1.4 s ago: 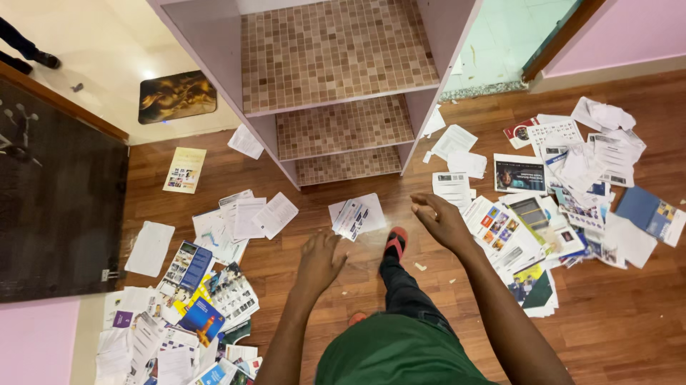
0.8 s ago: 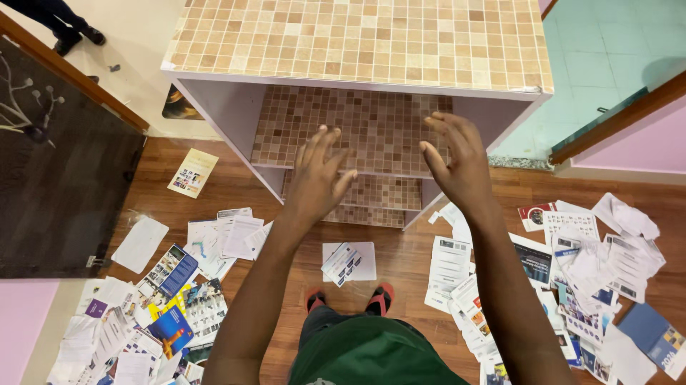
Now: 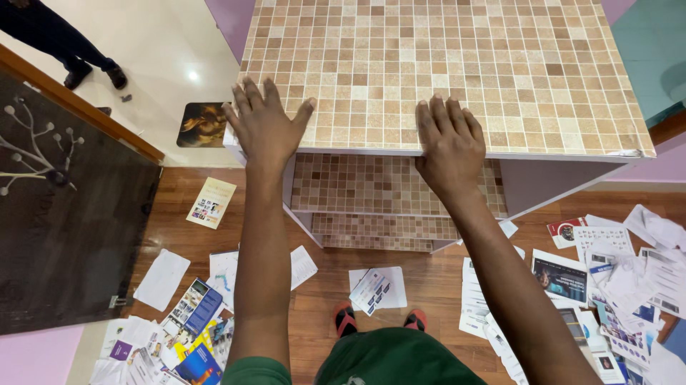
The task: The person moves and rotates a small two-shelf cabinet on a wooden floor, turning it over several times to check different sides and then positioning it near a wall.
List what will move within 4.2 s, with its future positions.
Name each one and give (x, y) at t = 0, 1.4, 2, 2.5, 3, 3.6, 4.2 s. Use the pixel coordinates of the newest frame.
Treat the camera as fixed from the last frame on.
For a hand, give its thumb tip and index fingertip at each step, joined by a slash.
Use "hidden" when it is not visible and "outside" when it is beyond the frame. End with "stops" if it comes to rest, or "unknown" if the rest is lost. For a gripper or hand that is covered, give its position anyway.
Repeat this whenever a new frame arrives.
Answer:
tile-patterned shelf cabinet: (418, 107) (393, 96) (395, 91) (421, 87) (431, 92) (419, 104) (467, 122)
left hand: (313, 99)/(263, 76) (311, 146)/(237, 132) (325, 149)/(274, 120) (355, 113)/(337, 73) (330, 15)/outside (318, 21)/(287, 19) (369, 57)/(327, 52)
right hand: (433, 138)/(422, 103) (456, 124)/(445, 103) (351, 199)/(375, 134) (348, 206)/(369, 139) (360, 163)/(371, 147) (380, 182)/(392, 163) (516, 176)/(539, 166)

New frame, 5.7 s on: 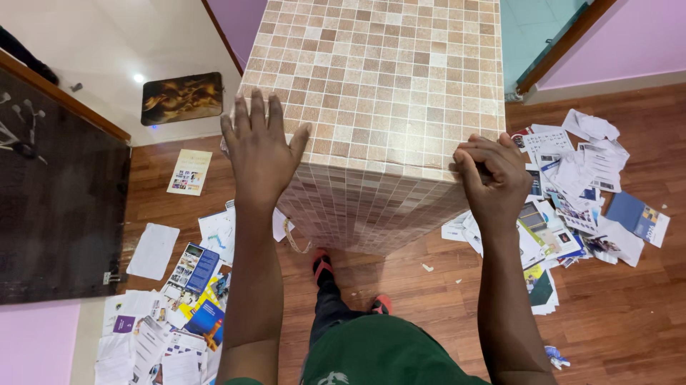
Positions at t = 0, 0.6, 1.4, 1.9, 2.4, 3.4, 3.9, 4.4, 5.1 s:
tile-patterned shelf cabinet: (375, 123) (372, 134) (379, 146) (362, 137) (378, 123) (407, 133) (423, 181) stops
left hand: (307, 126)/(268, 96) (338, 180)/(281, 125) (386, 216)/(350, 193) (324, 174)/(321, 171) (317, 120)/(312, 135) (321, 56)/(283, 29) (353, 124)/(318, 81) (356, 129)/(320, 87) (361, 108)/(315, 67)
right hand: (460, 149)/(460, 156) (486, 143)/(466, 160) (556, 123)/(530, 154) (483, 121)/(506, 104) (532, 122)/(535, 108) (539, 128)/(519, 137) (551, 263)/(540, 239) (570, 266)/(545, 272) (576, 257)/(555, 270)

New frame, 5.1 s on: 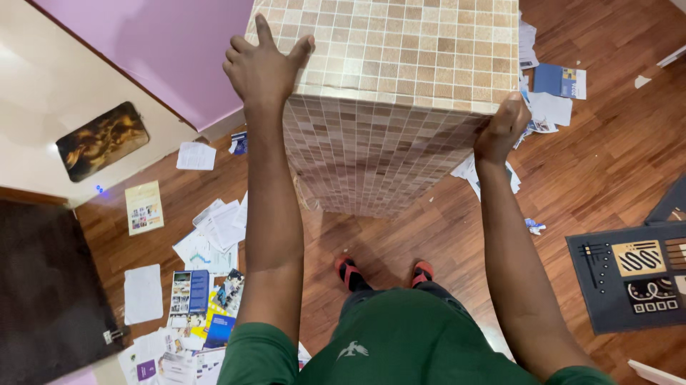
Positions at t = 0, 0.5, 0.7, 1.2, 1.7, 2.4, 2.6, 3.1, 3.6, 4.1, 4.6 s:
tile-patterned shelf cabinet: (386, 91) (395, 92) (402, 93) (356, 100) (372, 97) (364, 80) (365, 78) (329, 92) (354, 78) (355, 69) (368, 87)
left hand: (312, 39)/(256, 19) (318, 42)/(259, 27) (314, 58)/(252, 42) (279, 100)/(209, 101) (296, 120)/(267, 116) (300, 120)/(297, 127) (298, 129)/(295, 134) (211, 111)/(212, 121) (267, 71)/(207, 68) (254, 36)/(193, 28) (289, 97)/(229, 98)
right hand: (517, 96)/(507, 119) (528, 81)/(509, 97) (534, 81)/(504, 87) (481, 40)/(470, 59) (493, 57)/(476, 73) (500, 21)/(490, 58) (498, 30)/(475, 49) (450, 60)/(436, 79) (476, 35)/(451, 44) (466, 15)/(446, 34) (483, 41)/(462, 58)

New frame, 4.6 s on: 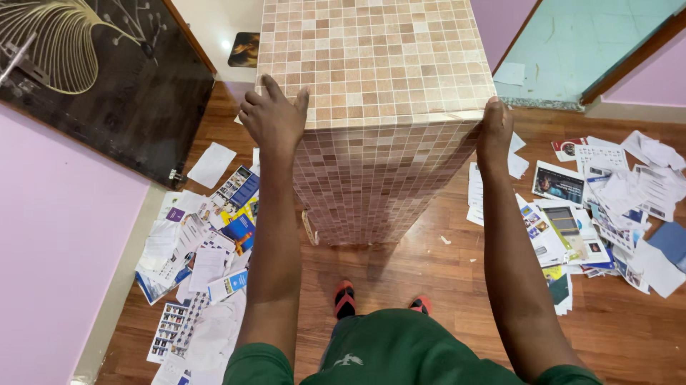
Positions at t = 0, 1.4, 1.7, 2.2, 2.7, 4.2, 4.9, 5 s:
tile-patterned shelf cabinet: (373, 107) (389, 76) (396, 82) (386, 89) (406, 102) (430, 117) (438, 132) (438, 130)
left hand: (304, 92)/(260, 77) (370, 76)/(351, 57) (358, 61)/(327, 42) (325, 59)/(284, 41) (349, 84)/(316, 53) (372, 89)/(337, 58) (380, 117)/(349, 86) (376, 111)/(347, 81)
right hand: (496, 102)/(476, 113) (536, 43)/(516, 51) (523, 30)/(498, 37) (498, 40)/(480, 51) (529, 115)/(512, 115) (542, 191)/(526, 182) (609, 190)/(591, 176) (611, 186)/(594, 170)

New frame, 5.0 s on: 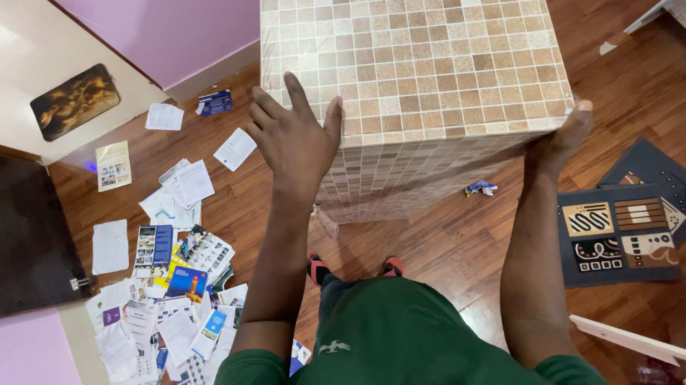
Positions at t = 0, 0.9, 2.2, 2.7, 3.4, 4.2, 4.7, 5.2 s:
tile-patterned shelf cabinet: (407, 102) (413, 115) (415, 144) (442, 142) (500, 152) (476, 157) (488, 193) (486, 216)
left hand: (336, 102)/(284, 72) (313, 56)/(273, 21) (339, 69)/(312, 24) (372, 86)/(338, 40) (445, 176)/(415, 127) (411, 132)/(386, 96) (394, 120)/(391, 82) (395, 150)/(394, 107)
right hand: (589, 110)/(564, 97) (575, 121)/(548, 100) (530, 233)/(507, 241) (575, 243)/(547, 249) outside (671, 179)/(633, 158) (642, 269)/(594, 268) (621, 320)/(573, 302)

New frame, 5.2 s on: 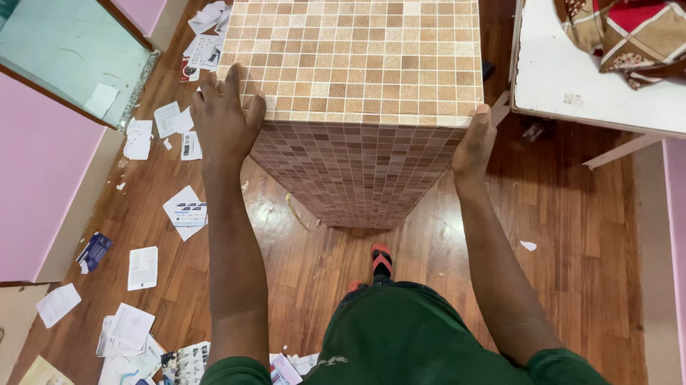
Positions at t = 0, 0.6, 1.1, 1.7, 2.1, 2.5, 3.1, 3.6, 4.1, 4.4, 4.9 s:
tile-patterned shelf cabinet: (359, 107) (360, 108) (351, 101) (354, 85) (334, 69) (318, 65) (298, 60) (258, 80) (270, 121) (281, 123) (280, 135)
left hand: (260, 101)/(236, 69) (258, 68)/(205, 76) (242, 44)/(196, 56) (234, 85)/(193, 115) (228, 102)/(189, 137) (225, 108)/(182, 125) (244, 130)/(247, 132) (168, 171)/(180, 172) (158, 176)/(142, 170) (165, 161)/(144, 157) (150, 152)/(130, 149)
right hand: (490, 116)/(467, 131) (481, 97)/(472, 122) (467, 93)/(458, 115) (480, 51)/(474, 61) outside/(430, 1) outside outside (411, 48)/(402, 69) (392, 78)/(403, 106) (406, 70)/(409, 93) (389, 72)/(389, 91)

